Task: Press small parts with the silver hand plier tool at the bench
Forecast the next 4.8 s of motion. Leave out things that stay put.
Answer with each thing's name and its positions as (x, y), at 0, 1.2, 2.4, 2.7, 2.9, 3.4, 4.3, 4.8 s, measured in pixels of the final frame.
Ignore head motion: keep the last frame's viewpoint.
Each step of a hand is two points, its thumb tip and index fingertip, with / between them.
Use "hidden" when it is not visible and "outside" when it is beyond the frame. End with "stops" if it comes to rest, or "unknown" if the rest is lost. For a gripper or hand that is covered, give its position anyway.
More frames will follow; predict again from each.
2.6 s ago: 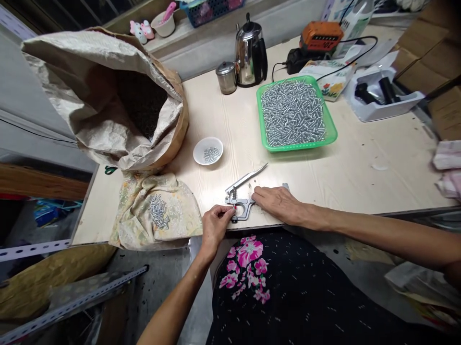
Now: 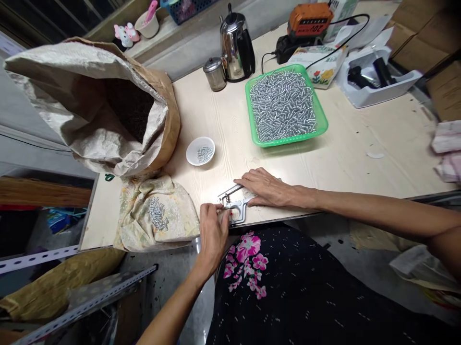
small metal pin: hidden hidden hidden (217, 197) (191, 160) hidden hidden hidden
left hand: (229, 210)/(226, 206) (263, 202)/(261, 202) (225, 214)/(223, 220) (215, 194)/(212, 203) (189, 162)/(192, 168) (165, 173)/(169, 179) (161, 207)/(163, 212) (158, 208)/(161, 212)
right hand: (245, 205)/(235, 184) (264, 203)/(271, 203) (245, 206)/(249, 206) stops

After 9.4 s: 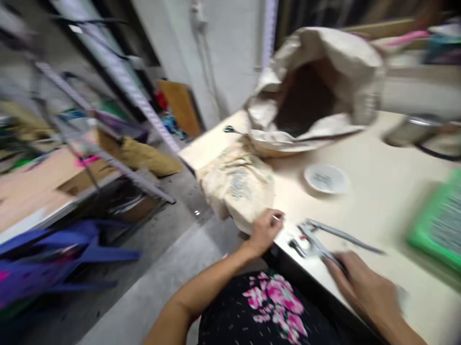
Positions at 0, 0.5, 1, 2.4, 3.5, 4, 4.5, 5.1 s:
silver hand plier tool: (318, 242) (322, 238) (328, 238) (327, 241) (319, 243) (327, 247) (336, 252) (348, 249)
small metal pin: (277, 219) (295, 220) (311, 235) (304, 244) hidden hidden hidden hidden
left hand: (284, 221)/(286, 217) (298, 223)/(295, 222) (315, 238)/(308, 237) (305, 243)/(300, 246) (304, 244)/(298, 253) unknown
right hand: (331, 264)/(334, 263) (338, 257)/(338, 261) (339, 255)/(342, 262) (338, 257)/(339, 260) (338, 265)/(346, 230) unknown

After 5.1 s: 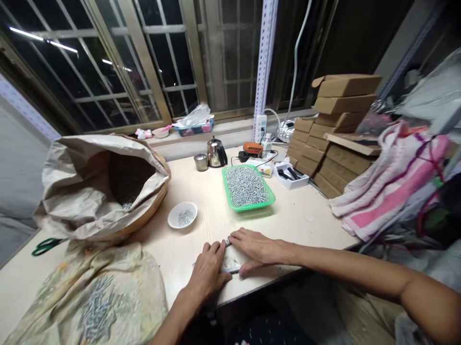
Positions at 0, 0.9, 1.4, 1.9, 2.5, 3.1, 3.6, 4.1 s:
silver hand plier tool: (223, 261) (223, 258) (217, 256) (219, 260) (221, 256) (216, 260) (208, 268) (205, 270)
left hand: (226, 276)/(226, 244) (232, 265)/(233, 255) (231, 246)/(227, 257) (229, 260)/(230, 248) (230, 262)/(227, 247) (228, 253)/(226, 255) (200, 257)/(197, 245) (203, 287)/(196, 298)
right hand: (240, 281)/(229, 248) (236, 266)/(234, 255) (230, 249)/(234, 251) (239, 210)/(238, 203) (259, 215)/(256, 212) (231, 250)/(234, 250) (225, 273)/(218, 256) (215, 275)/(219, 274)

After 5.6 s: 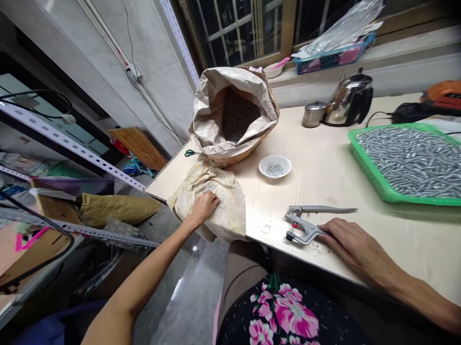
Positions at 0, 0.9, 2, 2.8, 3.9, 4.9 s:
silver hand plier tool: (307, 225) (304, 225) (298, 216) stops
left hand: (218, 200)/(217, 202) (222, 198)/(224, 201) (284, 222)/(282, 223) (282, 223)/(283, 227) (281, 218)/(279, 224) (293, 241)/(301, 240)
right hand: (321, 237)/(318, 236) (312, 234)/(307, 229) (311, 227)/(315, 230) (312, 229)/(308, 229) (310, 228)/(310, 228) (315, 201)/(314, 200)

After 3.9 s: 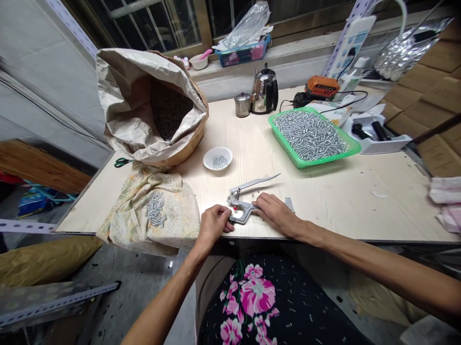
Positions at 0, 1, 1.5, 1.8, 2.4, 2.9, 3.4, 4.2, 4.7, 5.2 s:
silver hand plier tool: (243, 202) (246, 201) (244, 199) (244, 198) (244, 199) (243, 198) (243, 204) (244, 206) (244, 207) (256, 205)
left hand: (231, 209)/(230, 215) (242, 228)/(248, 224) (233, 210)/(232, 213) (234, 211)/(234, 213) (235, 210)/(234, 216) (238, 210)/(234, 216) (237, 219)/(235, 224) (242, 221)/(235, 226) (235, 212)/(232, 216) (255, 212)/(258, 190)
right hand: (254, 210)/(255, 210) (254, 184)/(254, 184) (258, 204)/(260, 207) (260, 204)/(261, 209) (262, 204)/(256, 203) (263, 204)/(255, 204) (256, 209)/(258, 210) (262, 217)/(249, 185) (261, 214)/(258, 198) (267, 221)/(263, 196)

